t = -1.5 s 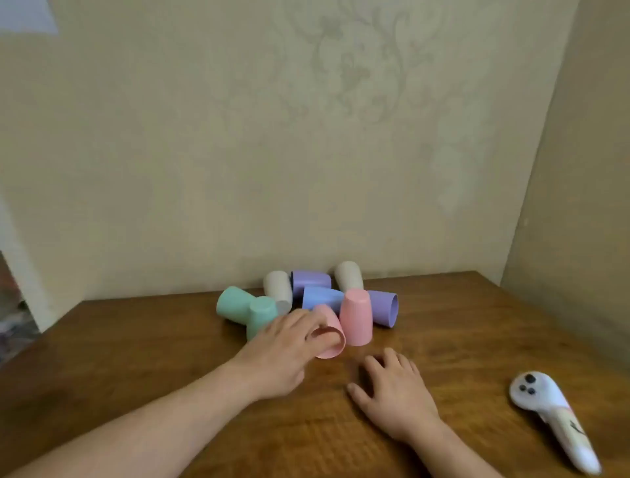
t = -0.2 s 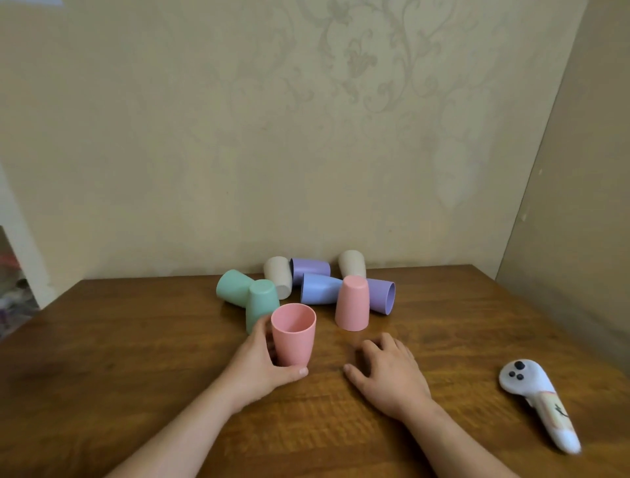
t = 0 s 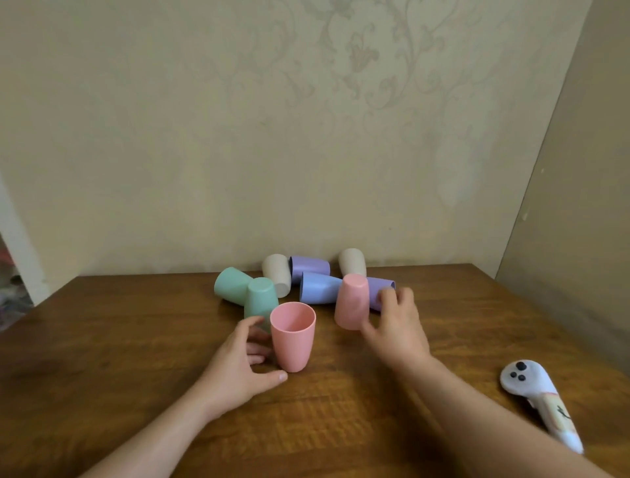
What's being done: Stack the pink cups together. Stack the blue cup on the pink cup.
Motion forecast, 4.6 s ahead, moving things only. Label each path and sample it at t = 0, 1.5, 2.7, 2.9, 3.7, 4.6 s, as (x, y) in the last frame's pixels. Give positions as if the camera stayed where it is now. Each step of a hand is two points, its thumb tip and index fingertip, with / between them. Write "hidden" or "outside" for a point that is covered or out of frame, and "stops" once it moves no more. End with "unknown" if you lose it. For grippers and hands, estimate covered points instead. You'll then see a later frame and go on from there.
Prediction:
pink plastic cup: (292, 337) (294, 337) (294, 345) (296, 344) (297, 342) (304, 345)
pink plastic cup: (352, 302) (354, 321) (296, 310) (296, 308) stops
blue plastic cup: (320, 289) (320, 289) (320, 289) (320, 289) (342, 318) (366, 292)
left hand: (290, 383)/(268, 316) (308, 375)/(279, 310) (314, 356)/(303, 317) (321, 353)/(302, 316) (321, 343)/(288, 297) (329, 323)/(305, 302)
right hand: (362, 317)/(373, 303) (332, 339)/(354, 315) (283, 319)/(297, 288) (305, 317)/(305, 281) (342, 343)/(344, 293) (346, 294)/(371, 263)

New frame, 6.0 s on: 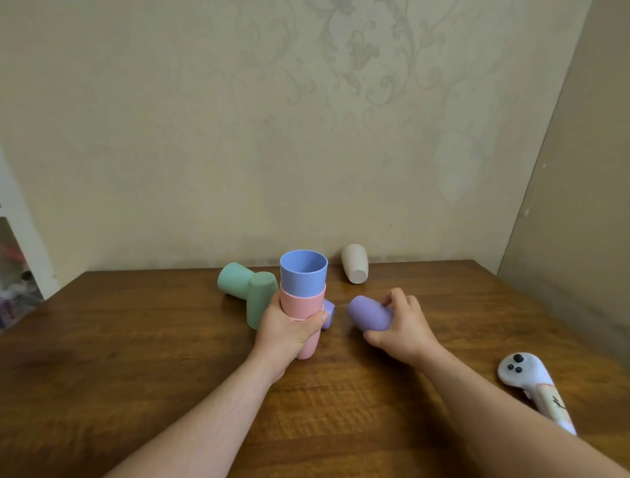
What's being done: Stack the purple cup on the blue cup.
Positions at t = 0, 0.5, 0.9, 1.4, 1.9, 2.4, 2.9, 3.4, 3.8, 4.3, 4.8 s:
pink plastic cup: (306, 337) (305, 337) (303, 334) (306, 338) (305, 332) (353, 339) (357, 332) (340, 327) (330, 331) (326, 330) (324, 324)
pink plastic cup: (303, 306) (303, 305) (302, 302) (303, 304) (303, 302) (359, 306) (364, 300) (345, 295) (333, 298) (329, 298) (327, 293)
blue plastic cup: (303, 276) (303, 275) (301, 273) (303, 280) (305, 277) (364, 281) (368, 276) (348, 271) (336, 275) (332, 274) (329, 270)
purple plastic cup: (371, 314) (372, 314) (365, 303) (297, 232) (303, 250) (369, 249) (373, 246) (353, 242) (342, 243) (338, 250) (333, 244)
purple plastic cup: (326, 313) (326, 313) (326, 313) (326, 313) (315, 313) (307, 312) (307, 314) (297, 340) (289, 189) (350, 212) (339, 210)
left hand: (327, 317)/(306, 297) (330, 313)/(294, 276) (326, 288)/(302, 269) (325, 285)/(306, 269) (326, 334)/(307, 296) (286, 329)/(293, 316) (285, 303)/(289, 301) (309, 341)/(287, 309) (291, 202)/(266, 182) (351, 231)/(331, 211) (268, 264)/(280, 241)
right hand: (363, 335)/(380, 306) (354, 317)/(380, 283) (347, 295)/(371, 275) (280, 232)/(305, 206) (284, 286)/(305, 252) (337, 315)/(360, 289) (340, 309)/(366, 282) (322, 304)/(347, 282) (310, 309)/(334, 283) (307, 307)/(329, 280) (303, 304)/(331, 276)

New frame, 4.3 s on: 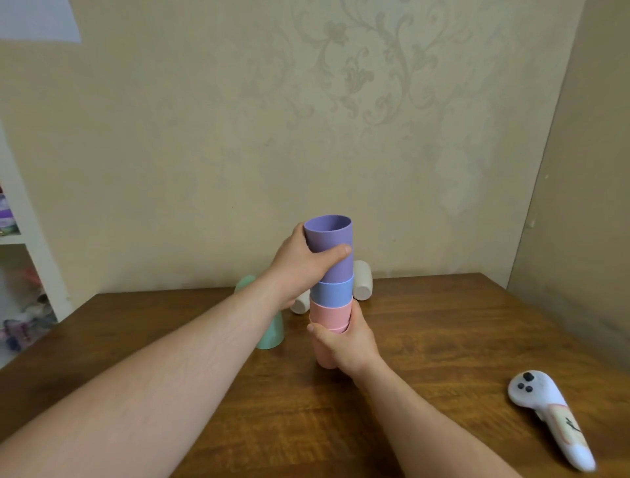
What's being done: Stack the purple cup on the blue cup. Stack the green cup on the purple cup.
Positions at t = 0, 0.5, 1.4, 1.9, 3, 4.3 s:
green plastic cup: (270, 325) (270, 325) (253, 316) (252, 301) (332, 208) (329, 209)
green plastic cup: (248, 287) (248, 287) (248, 287) hidden hidden (246, 303)
left hand: (348, 250)/(329, 230) (270, 283)/(281, 260) (271, 334)/(244, 304) (272, 293)/(246, 277) (360, 222)/(329, 193) (257, 293)/(222, 303)

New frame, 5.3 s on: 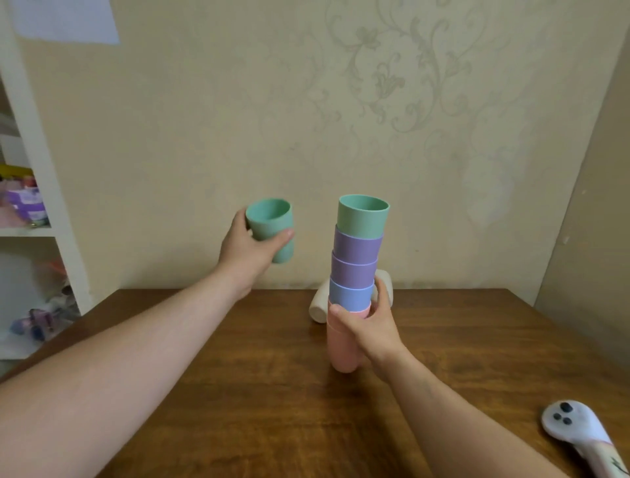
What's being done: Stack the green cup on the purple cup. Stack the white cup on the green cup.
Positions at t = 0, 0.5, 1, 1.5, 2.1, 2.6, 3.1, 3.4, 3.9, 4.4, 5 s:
pink plastic cup: (345, 350) (329, 354) (327, 354) (306, 347) (287, 333) (292, 340) (295, 347) (296, 347) (296, 346) (319, 322) (320, 320)
pink plastic cup: (348, 319) (330, 323) (329, 322) (308, 319) (288, 308) (291, 311) (296, 318) (298, 317) (298, 316) (321, 298) (322, 297)
blue plastic cup: (350, 297) (332, 300) (330, 299) (310, 293) (288, 284) (291, 290) (298, 297) (301, 295) (301, 295) (324, 280) (325, 279)
purple plastic cup: (353, 274) (333, 277) (331, 277) (310, 273) (289, 266) (291, 267) (301, 273) (305, 272) (303, 272) (324, 260) (326, 259)
purple plastic cup: (357, 248) (335, 253) (333, 252) (311, 246) (289, 241) (291, 242) (299, 247) (304, 247) (300, 244) (321, 236) (323, 235)
green plastic cup: (362, 217) (340, 226) (333, 225) (312, 218) (289, 214) (291, 216) (298, 221) (302, 220) (300, 220) (320, 213) (323, 212)
green plastic cup: (272, 229) (345, 183) (331, 191) (313, 186) (288, 183) (291, 184) (297, 187) (301, 187) (296, 190) (321, 186) (323, 185)
white plastic cup: (321, 303) (321, 303) (321, 303) (321, 303) (315, 296) (335, 314) (373, 219) (335, 96) (293, 151) (323, 153) (323, 152)
white plastic cup: (384, 288) (384, 288) (384, 288) (384, 288) (384, 288) (384, 288) (384, 288) (384, 288) (384, 288) (384, 288) (364, 298)
left hand: (290, 232)/(264, 211) (364, 193)/(345, 170) (355, 202)/(330, 180) (329, 302)/(312, 268) (309, 290)/(287, 263) (315, 307)/(290, 283) (325, 240)/(286, 204) (323, 227)/(300, 209) (326, 248)/(298, 223) (343, 244)/(321, 224) (345, 247)/(324, 226)
right hand: (327, 314)/(359, 278) (309, 315)/(330, 285) (307, 315)/(330, 282) (331, 360)/(324, 305) (308, 294)/(341, 279) (334, 343)/(355, 297) (356, 228)/(398, 200) (322, 108)/(368, 66) (276, 170)/(314, 130) (374, 260)/(381, 241) (371, 315)/(371, 278)

